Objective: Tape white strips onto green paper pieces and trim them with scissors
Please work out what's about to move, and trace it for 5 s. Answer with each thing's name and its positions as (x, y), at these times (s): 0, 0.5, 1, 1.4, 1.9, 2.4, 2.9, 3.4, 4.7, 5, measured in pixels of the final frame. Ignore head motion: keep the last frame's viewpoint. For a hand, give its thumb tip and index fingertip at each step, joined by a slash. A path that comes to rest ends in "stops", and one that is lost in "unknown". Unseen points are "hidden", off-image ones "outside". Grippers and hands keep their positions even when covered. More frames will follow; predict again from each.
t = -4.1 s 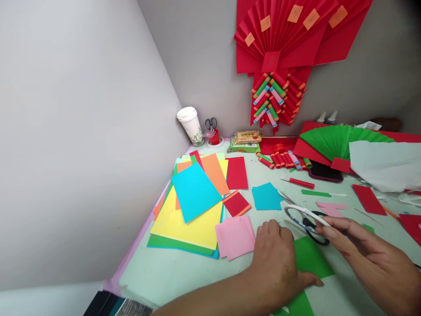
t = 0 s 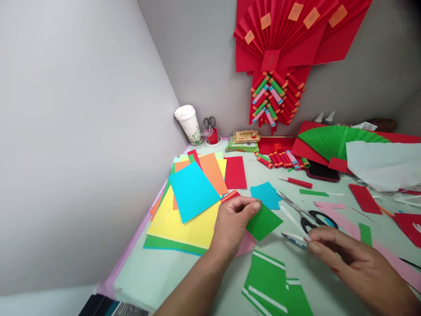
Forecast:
green paper square: (263, 221) (274, 229) (275, 230) (275, 231) (275, 231) (274, 230) (276, 233) (279, 234) (277, 249) (278, 251)
white tape roll: (301, 242) (321, 250) (322, 251) (323, 252) (322, 252) (323, 252) (325, 249) (326, 249) (313, 245) (311, 245)
left hand: (263, 203)/(261, 205) (271, 208)/(273, 207) (270, 209)/(275, 209) (271, 209)/(275, 209) (272, 209)/(276, 209) (270, 210)/(274, 212) (271, 210)/(275, 215) (279, 217)/(278, 219) (292, 245)/(288, 236) (294, 244)/(289, 240)
right hand: (308, 244)/(305, 246) (301, 248)/(297, 247) (300, 247)/(298, 249) (300, 246)/(297, 248) (298, 245)/(296, 246) (300, 247)/(296, 247) (301, 243)/(298, 246) (302, 245)/(304, 247) (298, 251)/(301, 256) (298, 251)/(301, 255)

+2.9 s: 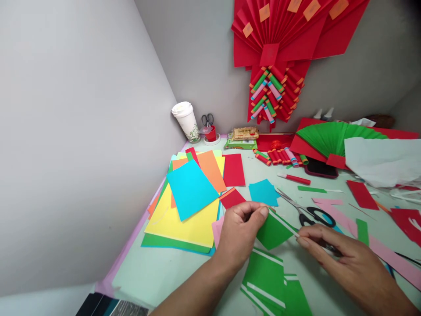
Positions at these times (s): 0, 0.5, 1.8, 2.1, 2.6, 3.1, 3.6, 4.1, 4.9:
green paper square: (274, 230) (277, 232) (275, 246) (276, 248) (275, 251) (274, 252) (276, 258) (276, 261) (274, 261)
white tape roll: (322, 245) (324, 245) (311, 242) (309, 241) (308, 242) (308, 242) (309, 244) stops
left hand: (270, 207)/(274, 212) (277, 214)/(276, 217) (290, 241)/(286, 233) (292, 241)/(287, 237) (285, 239)/(289, 241) (293, 249)/(289, 247) (294, 254)/(295, 254) (283, 248)/(295, 246) (289, 254)/(289, 248)
right hand: (299, 240)/(296, 242) (300, 242)/(302, 243) (296, 248)/(298, 252) (296, 247)/(299, 251) (294, 251)/(296, 253) (295, 250)/(296, 252) (294, 256)/(297, 255) (298, 253)/(298, 257) (300, 253)/(292, 247)

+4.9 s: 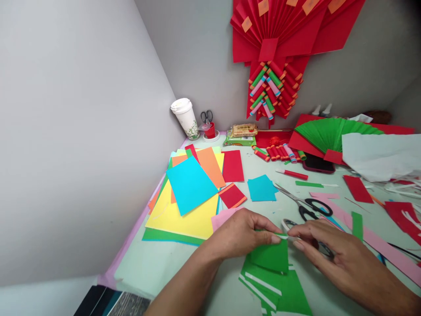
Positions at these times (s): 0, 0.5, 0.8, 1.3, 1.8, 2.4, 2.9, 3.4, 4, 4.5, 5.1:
green paper square: (270, 252) (271, 246) (273, 248) (276, 257) (282, 254) (277, 236) (272, 231) (266, 226) (267, 228) stops
white tape roll: (305, 238) (307, 230) (305, 229) (302, 231) (298, 230) (283, 211) (278, 208) (269, 200) stops
large black-handled scissors: (303, 204) (303, 204) (303, 204) (303, 204) (303, 204) (304, 204) (311, 204) (305, 233) (303, 240) (300, 241) (299, 240)
left hand: (285, 244)/(285, 240) (283, 237)/(285, 235) (290, 239)/(288, 237) (291, 238)/(288, 236) (292, 237)/(285, 238) (277, 215)/(271, 218) (272, 213)/(266, 216) (264, 207)/(261, 210) (264, 207)/(261, 212) (268, 210)/(262, 215) (268, 210)/(262, 214)
right hand: (296, 244)/(288, 239) (304, 237)/(298, 235) (301, 237)/(294, 234) (306, 231)/(296, 227) (302, 227)/(290, 224) (314, 213)/(308, 199) (313, 214)/(311, 200) (306, 240)/(291, 223) (303, 250)/(287, 232) (301, 248)/(286, 230) (298, 244)/(280, 231)

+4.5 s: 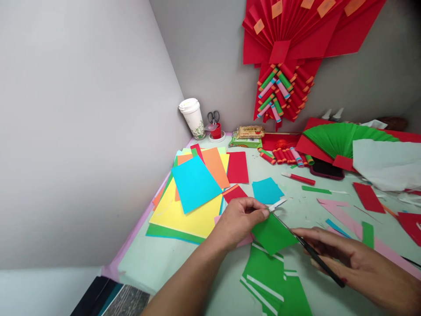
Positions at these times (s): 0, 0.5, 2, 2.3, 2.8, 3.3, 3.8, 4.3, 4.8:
green paper square: (273, 233) (272, 233) (272, 227) (273, 229) (277, 234) (282, 254) (272, 211) (276, 221) (266, 212)
white tape roll: (278, 204) (277, 203) (274, 197) (276, 200) (282, 206) (292, 227) (299, 218) (298, 219) (293, 227)
large black-handled scissors: (306, 246) (304, 245) (295, 205) stops
left hand: (273, 213)/(267, 218) (274, 212)/(267, 216) (270, 204)/(262, 210) (274, 208)/(264, 210) (281, 216)/(269, 215) (295, 232)/(278, 230) (269, 201)/(259, 202) (284, 220)/(273, 211) (265, 201)/(271, 199)

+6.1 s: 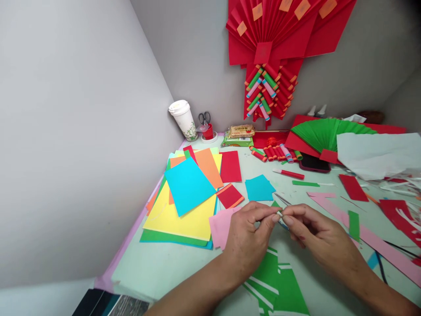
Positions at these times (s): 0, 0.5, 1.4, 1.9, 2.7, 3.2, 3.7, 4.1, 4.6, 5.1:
green paper square: (267, 216) (268, 217) (258, 214) (261, 211) (265, 218) (268, 221) (269, 225) (272, 232) (270, 232) (268, 228)
white tape roll: (288, 225) (288, 226) (281, 226) (294, 229) (301, 228) (308, 232) (306, 233) (305, 231) (305, 231) (307, 228)
left hand: (281, 215)/(290, 213) (279, 216)/(289, 213) (264, 209)/(274, 207) (256, 203)/(262, 201) (258, 202)/(263, 202) (266, 205)/(263, 207) (272, 211)/(260, 208) (277, 217)/(273, 215) (274, 214)/(271, 214) (260, 207)/(263, 207)
right hand: (283, 217)/(280, 220) (283, 217)/(281, 222) (280, 220)/(276, 212) (284, 220)/(278, 202) (287, 222)/(280, 216) (290, 222)/(285, 222) (287, 224)/(287, 228) (283, 225)/(279, 217) (285, 226)/(284, 231) (288, 222)/(285, 227)

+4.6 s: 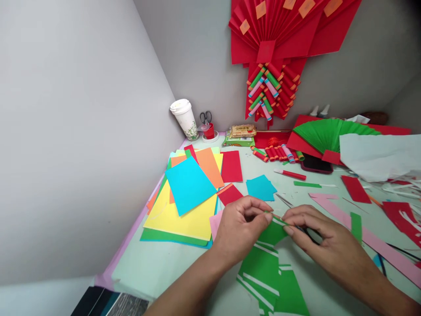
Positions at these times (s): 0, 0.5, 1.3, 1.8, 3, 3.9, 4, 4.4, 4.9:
green paper square: (271, 233) (269, 228) (268, 237) (272, 244) (283, 255) (271, 236) (271, 236) (276, 243) (278, 245)
white tape roll: (307, 233) (309, 230) (301, 229) (299, 225) (282, 212) (264, 195) (265, 195) (269, 199) (272, 200)
large black-handled scissors: (285, 200) (285, 200) (285, 200) (285, 200) (285, 200) (317, 242) (320, 247) (312, 248) (313, 248)
left hand: (275, 215)/(272, 215) (261, 208)/(264, 207) (278, 225)/(272, 227) (276, 233)/(278, 219) (281, 240)/(283, 234) (272, 221)/(268, 212) (272, 222)/(267, 211) (274, 228)/(269, 213) (276, 231)/(271, 215)
right hand: (287, 226)/(285, 232) (289, 223)/(286, 228) (290, 228)/(279, 213) (293, 225)/(277, 213) (316, 208)/(304, 195) unknown

